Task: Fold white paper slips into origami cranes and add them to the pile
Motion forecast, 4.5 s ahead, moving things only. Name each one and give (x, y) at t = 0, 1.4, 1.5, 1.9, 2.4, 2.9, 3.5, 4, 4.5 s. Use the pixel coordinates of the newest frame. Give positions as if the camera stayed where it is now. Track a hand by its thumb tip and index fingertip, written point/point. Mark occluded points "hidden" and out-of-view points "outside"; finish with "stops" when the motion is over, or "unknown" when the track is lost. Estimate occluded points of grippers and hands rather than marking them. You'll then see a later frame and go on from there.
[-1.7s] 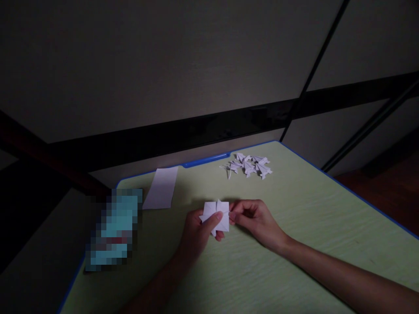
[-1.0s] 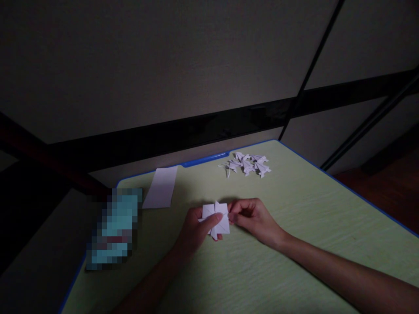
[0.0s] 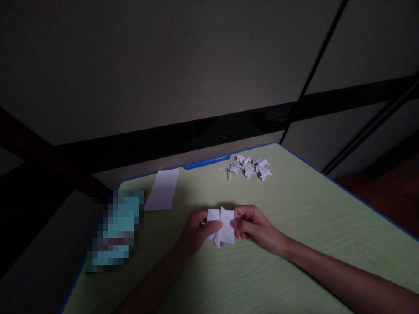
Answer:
partly folded white origami paper: (221, 226) (227, 225) (226, 223) (225, 233) (222, 226) (230, 237) (223, 231) (223, 231) (223, 214)
left hand: (223, 225)/(224, 228) (228, 227)/(230, 228) (225, 224)/(227, 226) (228, 224)/(224, 233) (226, 223)/(225, 229) (234, 240)/(232, 248) (217, 214)/(217, 221) (215, 213)/(208, 226) (213, 208)/(212, 215)
right hand: (229, 225)/(237, 231) (227, 225)/(233, 235) (229, 222)/(237, 233) (231, 230)/(244, 242) (228, 224)/(237, 237) (231, 224)/(242, 237) (229, 232)/(237, 242) (224, 244)/(232, 247) (227, 215)/(232, 221)

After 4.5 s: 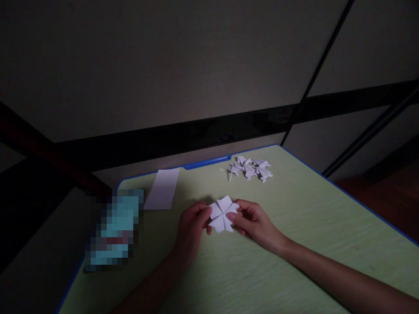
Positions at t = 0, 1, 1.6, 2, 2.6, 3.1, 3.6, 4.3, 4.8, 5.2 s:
partly folded white origami paper: (223, 215) (223, 221) stops
left hand: (213, 209)/(211, 215) (204, 231)/(224, 230) (206, 233)/(226, 236) (211, 230)/(225, 236) (221, 226)/(222, 233) (219, 224)/(221, 231) (221, 225)/(225, 230) (218, 229)/(228, 239) (212, 230)/(225, 240) (214, 232)/(223, 241)
right hand: (227, 216)/(232, 222) (233, 242)/(224, 233) (229, 238)/(225, 237) (226, 225)/(221, 230) (226, 225)/(229, 229) (226, 224)/(228, 230) (226, 224)/(229, 228) (228, 226)/(229, 228) stops

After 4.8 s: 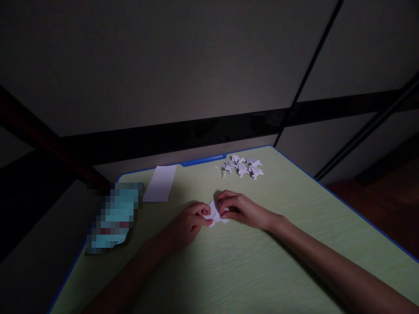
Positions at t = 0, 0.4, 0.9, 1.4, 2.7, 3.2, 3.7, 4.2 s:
left hand: (205, 220)/(216, 230) (207, 223)/(214, 231) (210, 224)/(213, 229) (209, 223)/(218, 227) (201, 217)/(212, 221) (205, 214)/(203, 215) stops
right hand: (221, 217)/(221, 220) (221, 217)/(222, 221) (219, 220)/(220, 219) (219, 218)/(220, 219) (220, 219)/(212, 219) (219, 240)/(210, 220) (219, 243)/(208, 222) (221, 241)/(209, 224)

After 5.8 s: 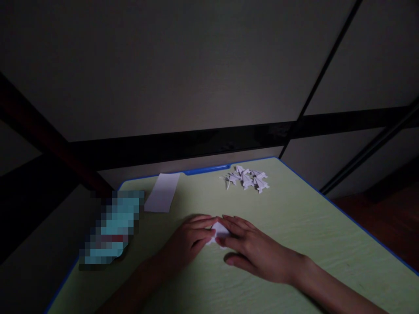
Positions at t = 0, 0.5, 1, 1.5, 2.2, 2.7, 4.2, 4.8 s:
left hand: (213, 237)/(220, 237) (214, 238)/(220, 227) (214, 236)/(220, 230) (213, 234)/(221, 230) (209, 236)/(217, 229) (210, 237)/(218, 232) stops
right hand: (229, 264)/(216, 245) (229, 260)/(218, 246) (229, 258)/(218, 246) (230, 242)/(218, 223) (224, 242)/(217, 220) (226, 240)/(219, 216) (226, 242)/(217, 233) (226, 240)/(217, 231)

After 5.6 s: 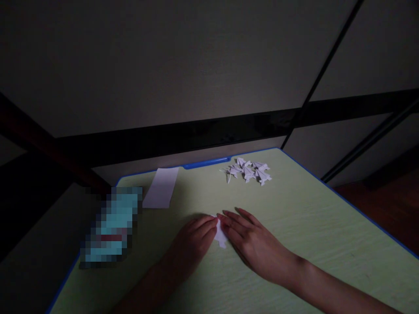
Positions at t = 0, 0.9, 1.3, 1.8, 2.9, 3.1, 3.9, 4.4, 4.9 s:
left hand: (214, 233)/(219, 227) (213, 229)/(221, 229) (212, 234)/(220, 238) (210, 243)/(222, 236) (213, 257)/(229, 235) (212, 256)/(228, 235) (210, 246)/(226, 237) (209, 245)/(227, 237) (209, 246)/(224, 242)
right hand: (231, 239)/(218, 226) (238, 240)/(219, 241) (237, 240)/(218, 239) (238, 239)/(218, 239) (242, 232)/(227, 243) (242, 233)/(227, 243) (243, 232)/(227, 242) (248, 233)/(222, 241) (249, 234)/(221, 243)

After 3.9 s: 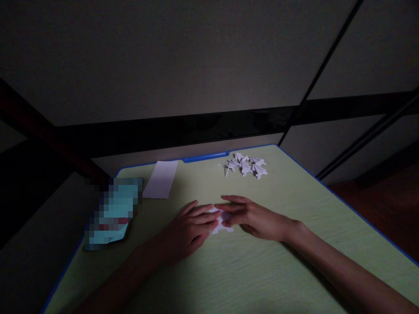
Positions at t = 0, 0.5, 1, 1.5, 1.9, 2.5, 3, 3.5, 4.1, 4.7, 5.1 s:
left hand: (208, 233)/(223, 225) (206, 232)/(224, 225) (207, 232)/(221, 229) (209, 231)/(218, 232) (207, 238)/(219, 229) (213, 246)/(223, 224) (216, 243)/(224, 222) (218, 240)/(224, 221) (215, 238)/(224, 220) (214, 237)/(225, 223) (213, 235)/(224, 223)
right hand: (239, 221)/(224, 230) (244, 222)/(219, 229) (244, 222)/(218, 230) (239, 223)/(217, 233) (234, 216)/(219, 222) (228, 216)/(231, 216) (229, 215)/(227, 212) (228, 215)/(227, 213) (229, 219)/(228, 224) (227, 230)/(224, 228) (227, 231)/(225, 231)

